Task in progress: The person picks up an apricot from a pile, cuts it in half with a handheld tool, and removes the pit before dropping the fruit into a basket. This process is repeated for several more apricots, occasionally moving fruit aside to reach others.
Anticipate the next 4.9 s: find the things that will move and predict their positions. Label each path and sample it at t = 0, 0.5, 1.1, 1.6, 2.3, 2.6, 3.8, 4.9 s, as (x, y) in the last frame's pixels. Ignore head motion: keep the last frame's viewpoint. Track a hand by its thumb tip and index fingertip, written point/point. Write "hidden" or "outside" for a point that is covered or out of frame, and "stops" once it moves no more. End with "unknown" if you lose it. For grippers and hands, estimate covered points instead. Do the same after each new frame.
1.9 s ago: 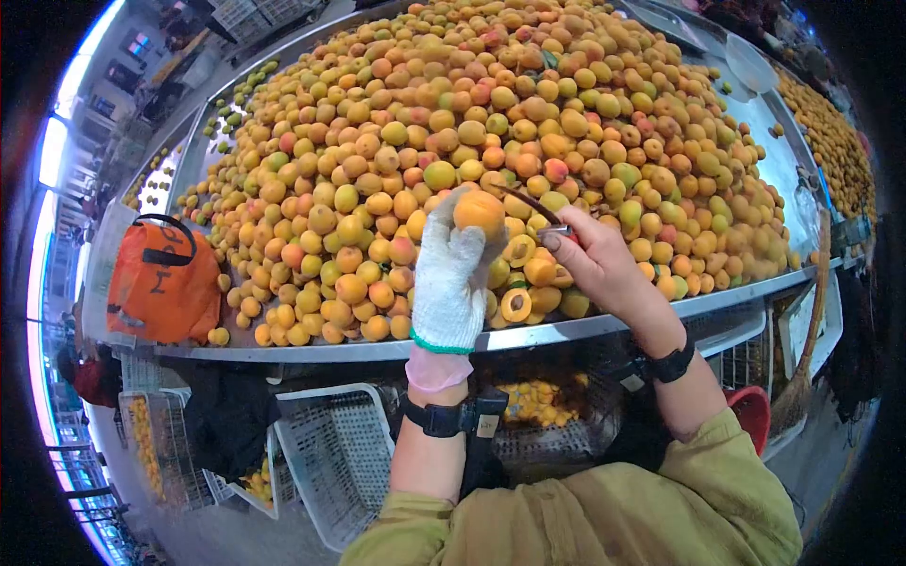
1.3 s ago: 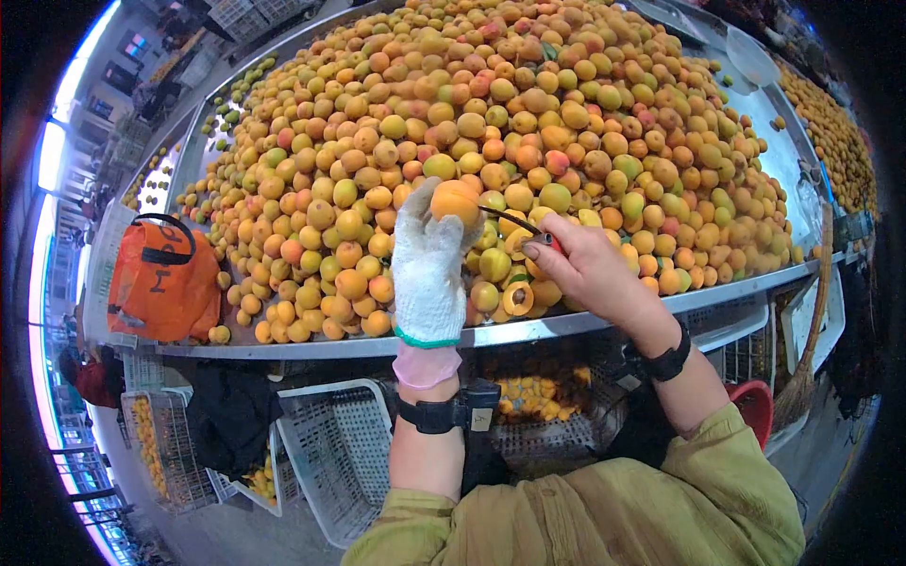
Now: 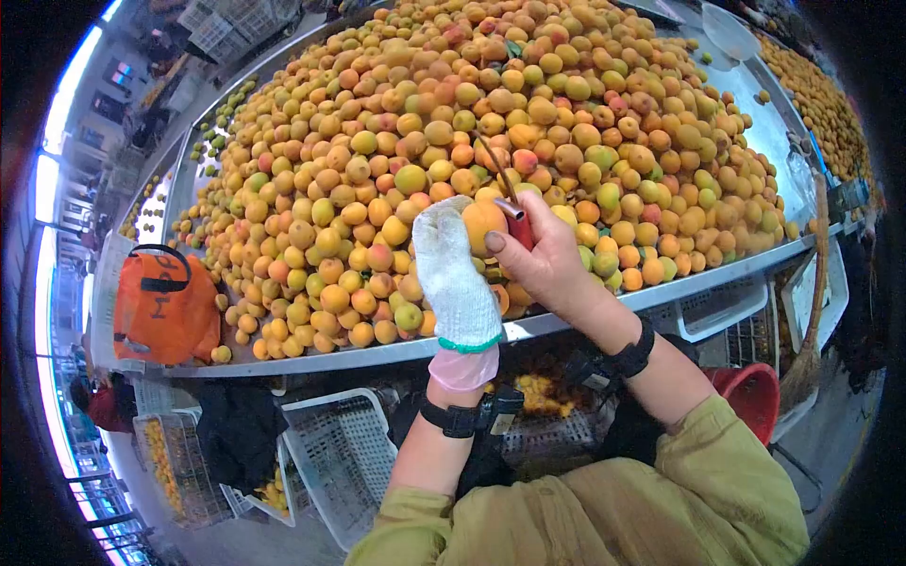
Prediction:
red-handled curved knife: (512, 209) (517, 215) (488, 214) (529, 181) (595, 148) (525, 207) (417, 212) (463, 205)
yellow-orange apricot: (483, 226) (503, 237) (465, 244) (441, 248) (562, 333) hidden hidden hidden
left hand: (449, 221)/(457, 205) (464, 224)/(461, 205) (512, 235)/(507, 242) (403, 226)/(439, 212) (555, 278)/(568, 293) (539, 264)/(532, 230) (434, 229)/(448, 214) (479, 225)/(494, 207)
right hand: (481, 243)/(502, 212) (488, 253)/(505, 208) (494, 200)/(466, 237) (500, 206)/(523, 179) (574, 145)/(558, 160) (510, 219)/(502, 200) (603, 427)/(550, 457) (731, 549)/outside

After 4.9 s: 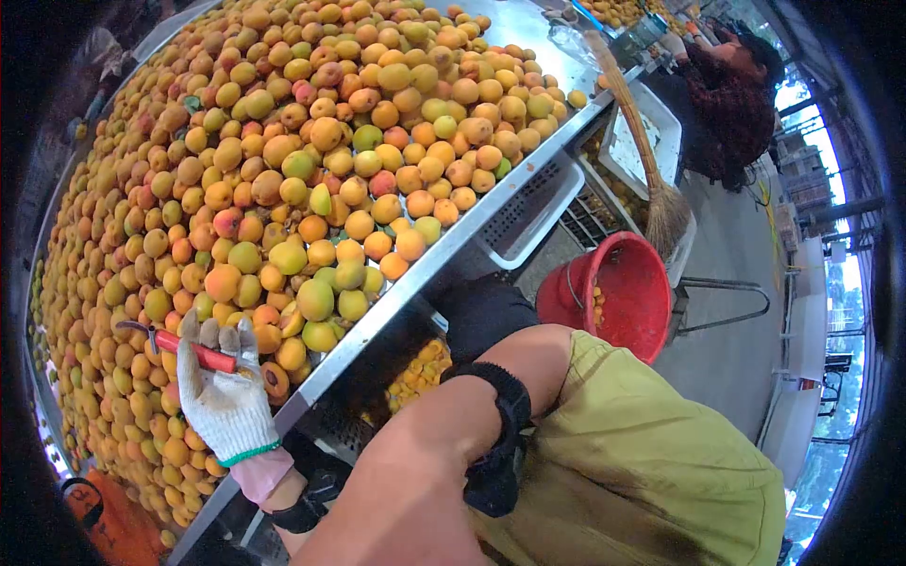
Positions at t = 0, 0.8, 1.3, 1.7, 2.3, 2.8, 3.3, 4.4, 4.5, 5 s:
red-handled curved knife: (164, 340) (162, 343) (164, 349) (154, 346) (164, 330) (213, 199) (226, 171) (188, 304) (193, 314) (205, 317)
orange apricot: hidden hidden hidden hidden hidden hidden (169, 446) (141, 367) (140, 371) (146, 365)
left hand: (184, 350)/(194, 314) (183, 354)/(192, 317) (186, 357)/(192, 325) (177, 350)/(182, 322) (190, 351)/(191, 327) (146, 385)/(128, 374) (173, 440)/(153, 436) (144, 377)/(123, 348) (141, 382)/(123, 351) (160, 381)/(131, 343)

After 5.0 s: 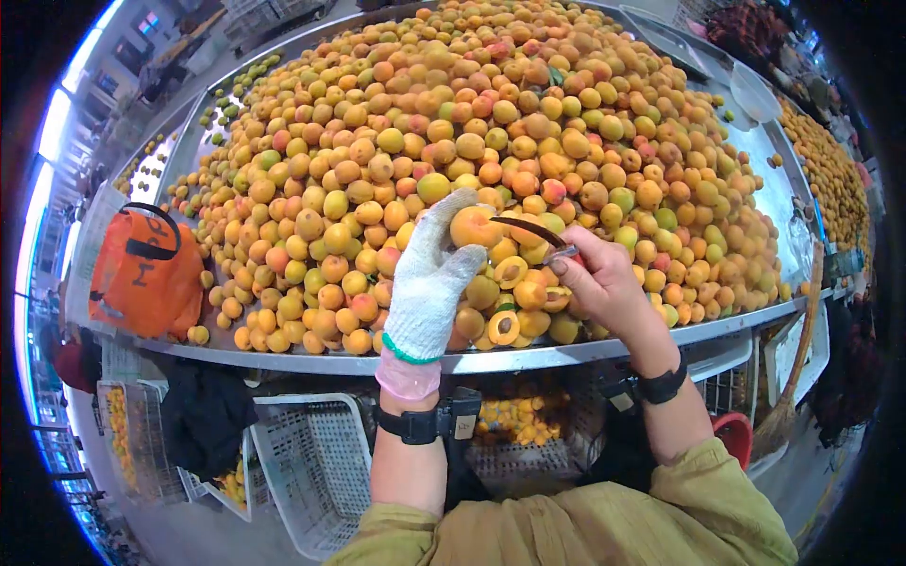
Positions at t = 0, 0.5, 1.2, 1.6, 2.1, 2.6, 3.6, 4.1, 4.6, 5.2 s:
red-handled curved knife: (562, 249) (559, 254) (545, 267) (544, 272) (549, 278) (544, 266) (517, 283) (577, 242) (547, 264) (545, 253)
orange apricot: (476, 228) (477, 237) (495, 241) (509, 242) (492, 237) (488, 230) (473, 231) (544, 260) (502, 267) (459, 275)
left hand: (485, 252)/(468, 199) (486, 261)/(473, 209) (487, 240)/(496, 209) (509, 250)/(506, 221) (486, 251)/(482, 216) (480, 240)/(493, 219) (452, 235)/(491, 220) (524, 251)/(527, 234) (497, 252)/(500, 259) (413, 241)/(453, 244)
right hand: (551, 262)/(559, 260) (543, 270)/(554, 261) (529, 282)/(540, 268) (539, 287)/(544, 274) (546, 298)/(552, 285) (537, 285)/(549, 277) (507, 297)/(526, 287) (546, 264)/(562, 232) (535, 270)/(524, 268) (545, 244)/(527, 275)

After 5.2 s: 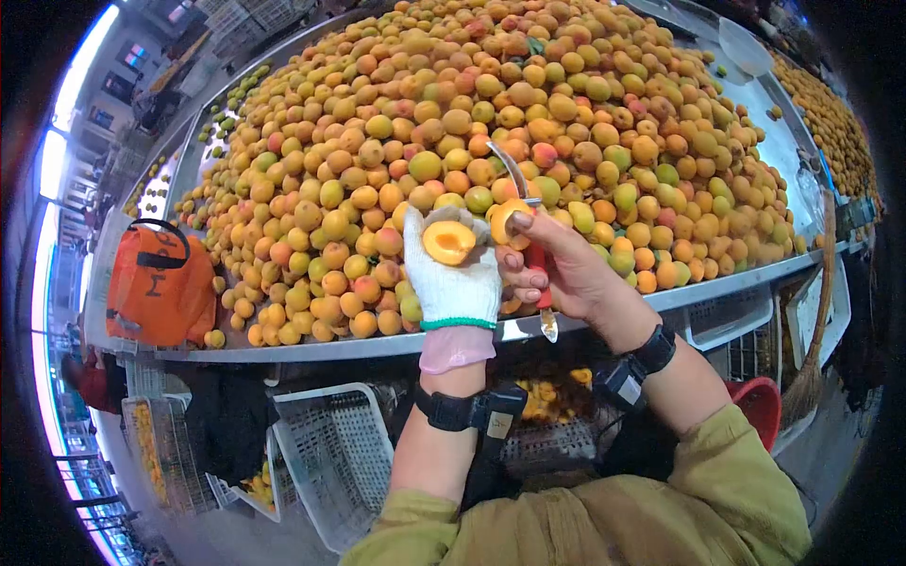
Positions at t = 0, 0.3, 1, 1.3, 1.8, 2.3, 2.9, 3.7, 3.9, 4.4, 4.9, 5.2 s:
red-handled curved knife: (529, 207) (529, 209) (547, 189) (566, 184) (669, 151) (640, 158) (587, 163) (630, 150) (576, 178) (384, 205) (411, 196) (388, 203)
orange apricot: (449, 242) (448, 240) (504, 246) (526, 253) (569, 265) (564, 265) (527, 254) hidden hidden hidden hidden hidden
brownish oval apricot: hidden hidden hidden hidden hidden hidden hidden hidden hidden hidden (608, 160) (575, 162)
left hand: (400, 213)/(440, 211) (411, 216)/(442, 204) (456, 190)/(506, 195) (498, 207)/(530, 205) (556, 223)/(579, 227) (547, 223)/(566, 235) (510, 205)/(523, 211) (571, 254)/(573, 228) (576, 248)/(572, 228) (428, 217)/(444, 209) (453, 213)/(464, 204) (430, 213)/(447, 202)
right hand: (527, 197)/(514, 231) (509, 222)/(508, 233) (534, 203)/(534, 218) (542, 199)/(542, 187) (663, 133)/(640, 162) (634, 141)/(617, 167) (566, 178)/(564, 174) (610, 145)/(594, 168) (551, 187)/(535, 201) (664, 159)/(686, 143) (557, 186)/(555, 161) (506, 244)/(489, 205)

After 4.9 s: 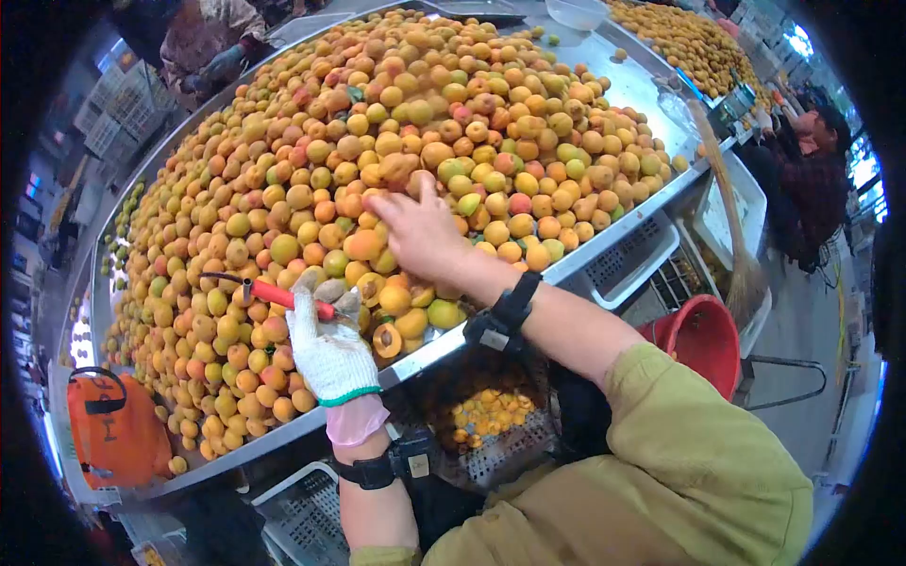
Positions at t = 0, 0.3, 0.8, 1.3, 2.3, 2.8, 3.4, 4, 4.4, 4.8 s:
red-handled curved knife: (260, 290) (246, 302) (245, 304) (240, 307) (229, 312) (263, 286) (264, 285) (286, 265) (306, 255) (301, 253)
red-blushed apricot: hidden hidden hidden hidden hidden hidden hidden hidden (541, 168) (468, 186)
brownish oval apricot: (420, 184) (370, 209) stops
left hand: (297, 292)/(307, 279) (280, 299)/(294, 282) (278, 303)/(291, 285) (273, 308)/(287, 287) (265, 308)/(277, 290) (295, 288)/(309, 273) (298, 289)/(311, 274) (323, 277)/(336, 261) (344, 268)/(357, 258) (336, 269)/(347, 255)
right hand: (395, 224)/(386, 202) (364, 296)/(336, 269) (405, 199)/(415, 176) (351, 299)/(347, 287) (590, 159)/(603, 153) (497, 174)/(506, 165) (496, 163)/(501, 152) (534, 169)/(542, 163) (538, 166)/(544, 151) (471, 200)/(476, 173)

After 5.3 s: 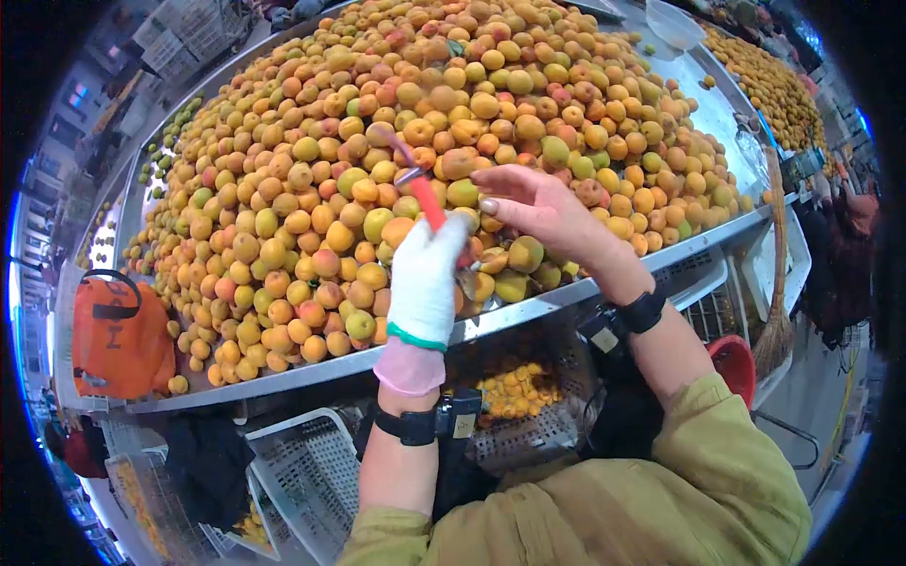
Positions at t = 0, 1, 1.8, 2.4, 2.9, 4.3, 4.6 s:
red-handled curved knife: (416, 184) (509, 184) (495, 217) (477, 226) stops
red-blushed apricot: (528, 174) (410, 207) (390, 210) (391, 213) (409, 206) (426, 216) (427, 212)
left hand: (449, 219)/(462, 219) (412, 216)/(393, 181) (381, 222)/(380, 184) (384, 221)/(381, 185) (399, 216)/(411, 186) (419, 225)/(412, 198) (423, 219)/(416, 196)
right hand: (486, 214)/(475, 185) (503, 198)/(502, 209) (488, 232)/(505, 231) (470, 242)/(495, 238) (460, 253)/(483, 246) (459, 255)/(477, 256) (467, 262)/(481, 276)

